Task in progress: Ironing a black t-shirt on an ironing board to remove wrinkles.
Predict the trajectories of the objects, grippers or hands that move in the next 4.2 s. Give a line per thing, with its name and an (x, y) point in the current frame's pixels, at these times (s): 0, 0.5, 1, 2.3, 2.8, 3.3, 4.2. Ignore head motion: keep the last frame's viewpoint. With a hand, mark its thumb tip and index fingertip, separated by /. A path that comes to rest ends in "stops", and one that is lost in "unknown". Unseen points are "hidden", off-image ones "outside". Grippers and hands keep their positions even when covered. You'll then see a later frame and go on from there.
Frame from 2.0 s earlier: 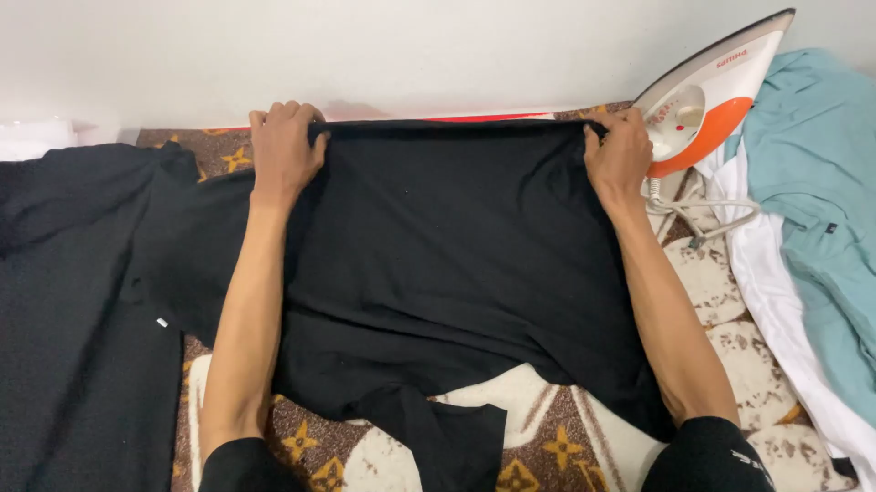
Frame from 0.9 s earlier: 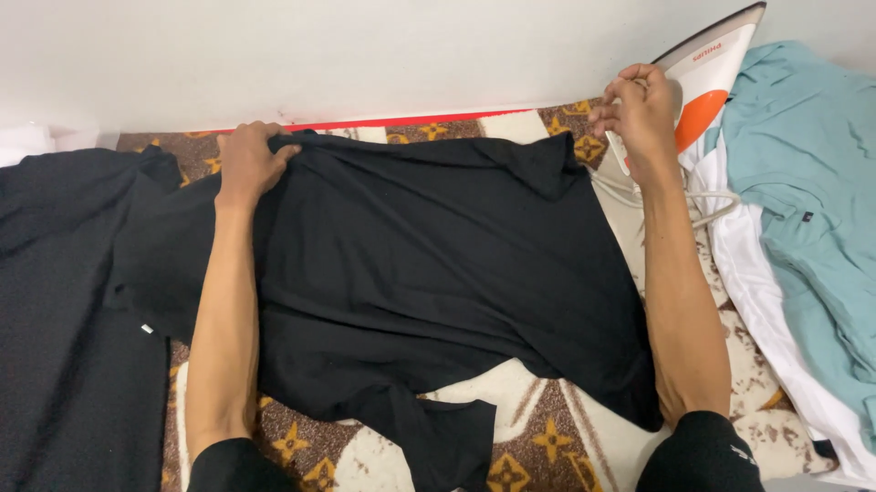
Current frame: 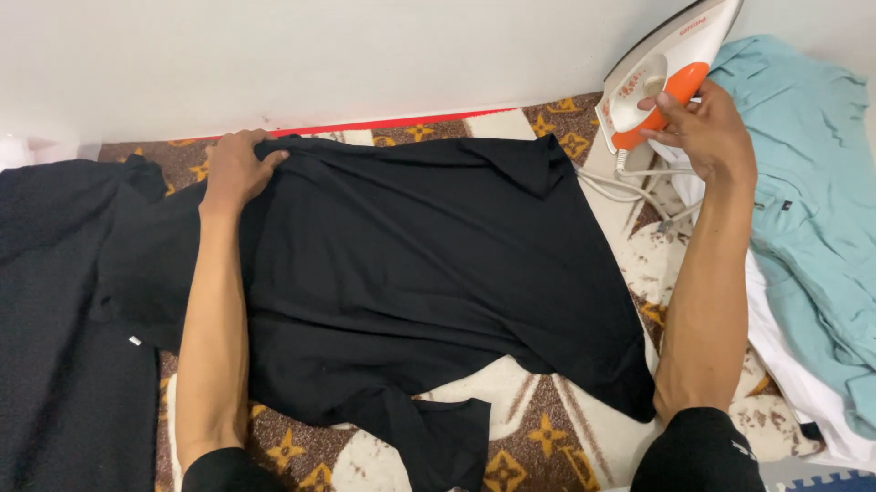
white and orange iron: (665, 79) (652, 93) stops
left hand: (285, 150)/(273, 140) (284, 151)/(271, 140) (280, 152)/(274, 143) (286, 138)/(276, 139) (288, 144)/(280, 142) (362, 155)/(362, 136) (420, 442)/(424, 430)
right hand: (656, 90)/(656, 95) (650, 133)/(666, 155) (537, 157)/(541, 140) (528, 126)/(528, 112) (532, 132)/(550, 86) (553, 124)/(542, 89) (600, 370)/(585, 354)

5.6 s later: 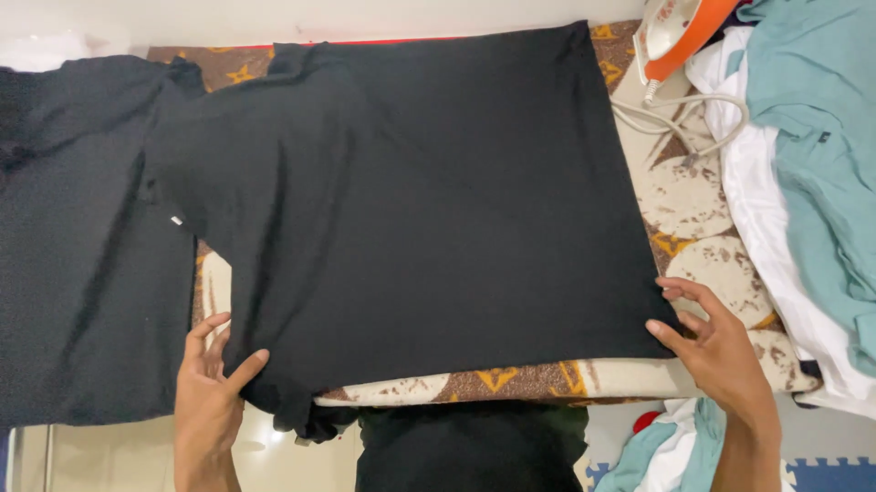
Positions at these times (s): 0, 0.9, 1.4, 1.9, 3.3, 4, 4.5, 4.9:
black t-shirt: (418, 212) (395, 223) (406, 227) (405, 227) (406, 222) (425, 213) (433, 191) (433, 191)
white iron power cord: (682, 122) (682, 122) (682, 122) (682, 122) (682, 122) (682, 122) (705, 127) (713, 131)
left hand: (262, 353)/(229, 317) (136, 354)/(83, 372) (157, 291)/(153, 302) (145, 181)/(146, 187) (253, 56)/(258, 50) (516, 53)/(521, 35) (645, 139)/(642, 138) (657, 147)/(678, 143)
right hand: (654, 322)/(656, 285) (652, 323)/(649, 289) (652, 324)/(646, 288) (657, 326)/(649, 288) (635, 288)/(632, 276) (641, 301)/(636, 273) stops

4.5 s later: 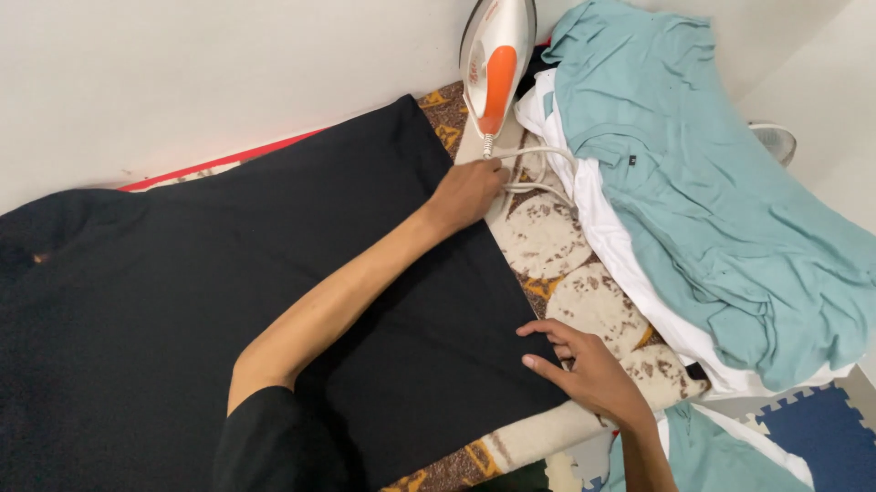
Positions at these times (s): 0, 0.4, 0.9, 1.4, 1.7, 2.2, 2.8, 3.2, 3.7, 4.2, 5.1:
black t-shirt: (281, 321) (281, 321) (281, 321) (283, 312) (293, 309) (313, 302) (310, 311) (319, 323) (304, 330) (277, 341) (285, 339)
left hand: (499, 185)/(496, 185) (512, 190)/(527, 183) (501, 211)/(507, 193) (407, 117)/(397, 100) (415, 90)/(414, 93) (435, 75)/(437, 76) (415, 120)/(419, 92) (132, 194)/(127, 177) (80, 218)/(60, 206) (1, 184)/(16, 170) (27, 211)/(21, 201)
right hand: (525, 353)/(515, 338) (524, 353)/(514, 332) (525, 354)/(515, 339) (522, 361)/(513, 339) (544, 358)/(534, 347) (572, 362)/(559, 344) (581, 354)/(559, 353) (598, 355)/(576, 352) (408, 414)/(390, 387) (371, 450)/(354, 437) (371, 453)/(353, 439)

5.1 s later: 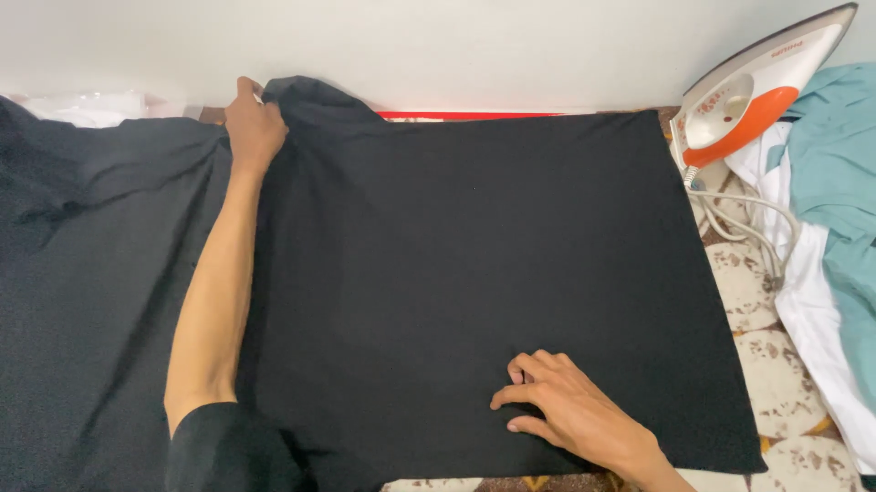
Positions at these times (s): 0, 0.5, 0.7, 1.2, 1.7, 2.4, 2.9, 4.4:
white and orange iron: (750, 96) (750, 96) (750, 96) (750, 96) (750, 96) (755, 104) (660, 201) (550, 176)
white iron power cord: (746, 221) (746, 221) (746, 221) (746, 221) (746, 221) (746, 221) (828, 184) (709, 181)
left hand: (264, 107)/(263, 97) (300, 101)/(288, 65) (417, 158)/(417, 134) (361, 148)/(356, 123) (339, 137)/(328, 108) stops
right hand: (511, 429)/(493, 409) (521, 422)/(498, 400) (518, 301)/(506, 266) (589, 138)/(613, 119) (706, 84)/(705, 70) (805, 96)/(789, 101) (657, 158)/(693, 177) (505, 174)/(525, 161)

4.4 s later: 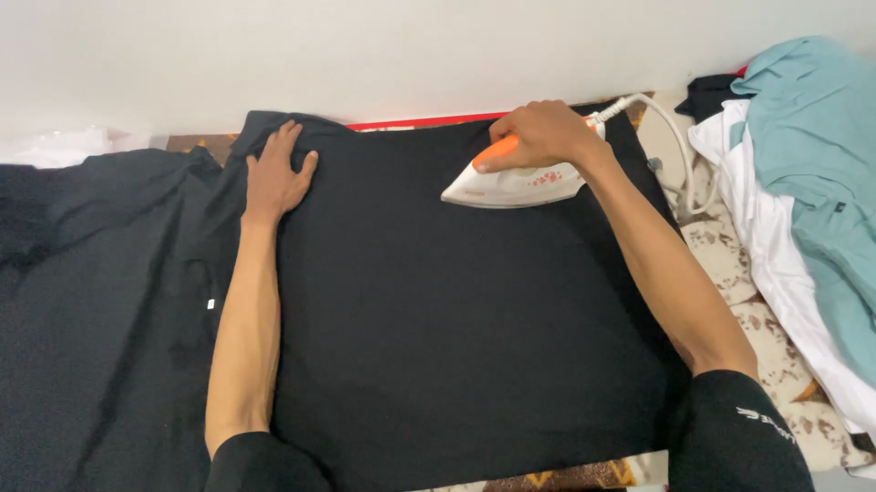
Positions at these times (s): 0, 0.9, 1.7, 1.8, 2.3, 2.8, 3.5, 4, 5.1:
white and orange iron: (527, 171) (436, 166) (646, 175) (640, 205) (619, 188) (657, 338) (611, 175) (549, 300) (475, 197)
white iron power cord: (680, 161) (599, 173) (787, 179) (775, 164) (753, 199) (751, 241) (758, 193) (690, 223) (614, 217)
left hand: (316, 151)/(301, 128) (312, 152)/(301, 125) (314, 152)/(302, 125) (315, 151)/(303, 127) (315, 151)/(302, 128) (313, 153)/(301, 126) (315, 152)/(303, 125) (313, 154)/(301, 128) (260, 137)/(267, 129)
right hand: (482, 173)/(501, 158) (382, 160)/(418, 148) (602, 147)/(653, 159) (603, 206)/(613, 194) (572, 148)/(604, 165) (641, 387)/(643, 348) (567, 133)/(620, 145) (517, 341)/(535, 309) (424, 168)/(459, 176)

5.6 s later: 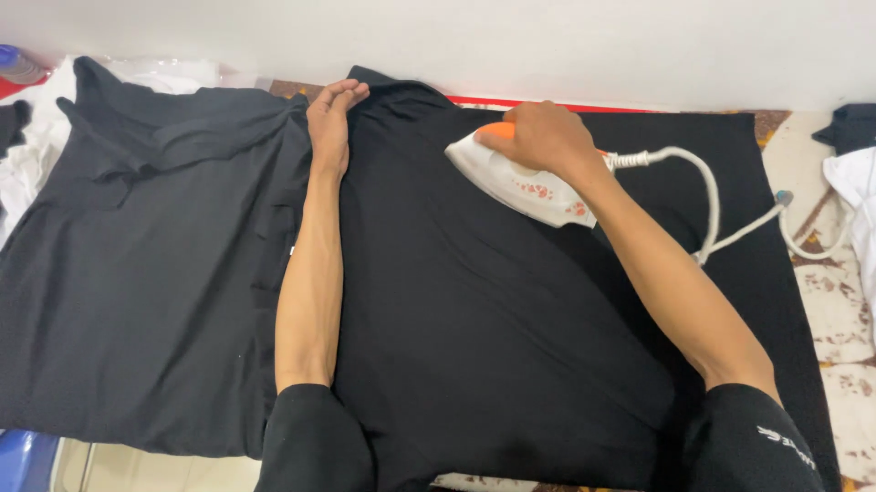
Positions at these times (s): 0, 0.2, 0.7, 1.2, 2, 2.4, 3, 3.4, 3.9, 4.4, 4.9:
white and orange iron: (527, 175) (504, 184) (469, 164) (427, 152) (384, 146) (378, 141) (374, 155) (366, 157) (356, 159) (377, 163) (421, 184)
white iron power cord: (719, 232) (692, 198) (675, 172) (624, 153) (602, 141) (595, 152) (593, 147) (591, 153) (586, 152) (587, 152) (598, 161)
left hand: (350, 89)/(358, 83) (345, 87)/(353, 80) (304, 114)/(312, 108) (319, 128)/(306, 132) (285, 176)/(273, 173) (292, 173)/(278, 180) (276, 180)/(266, 171) (277, 182)/(265, 171) (275, 183)/(262, 170) (274, 185)/(264, 172) (281, 188)/(269, 173)
right hand: (479, 134)/(528, 147) (459, 189)/(506, 170) (425, 166)/(464, 157) (377, 146)/(425, 128) (327, 139)/(380, 126) (309, 118)/(359, 109) (319, 152)/(364, 125) (309, 154)/(355, 128) (300, 158)/(344, 131) (331, 168)/(353, 151) (387, 194)/(401, 176)

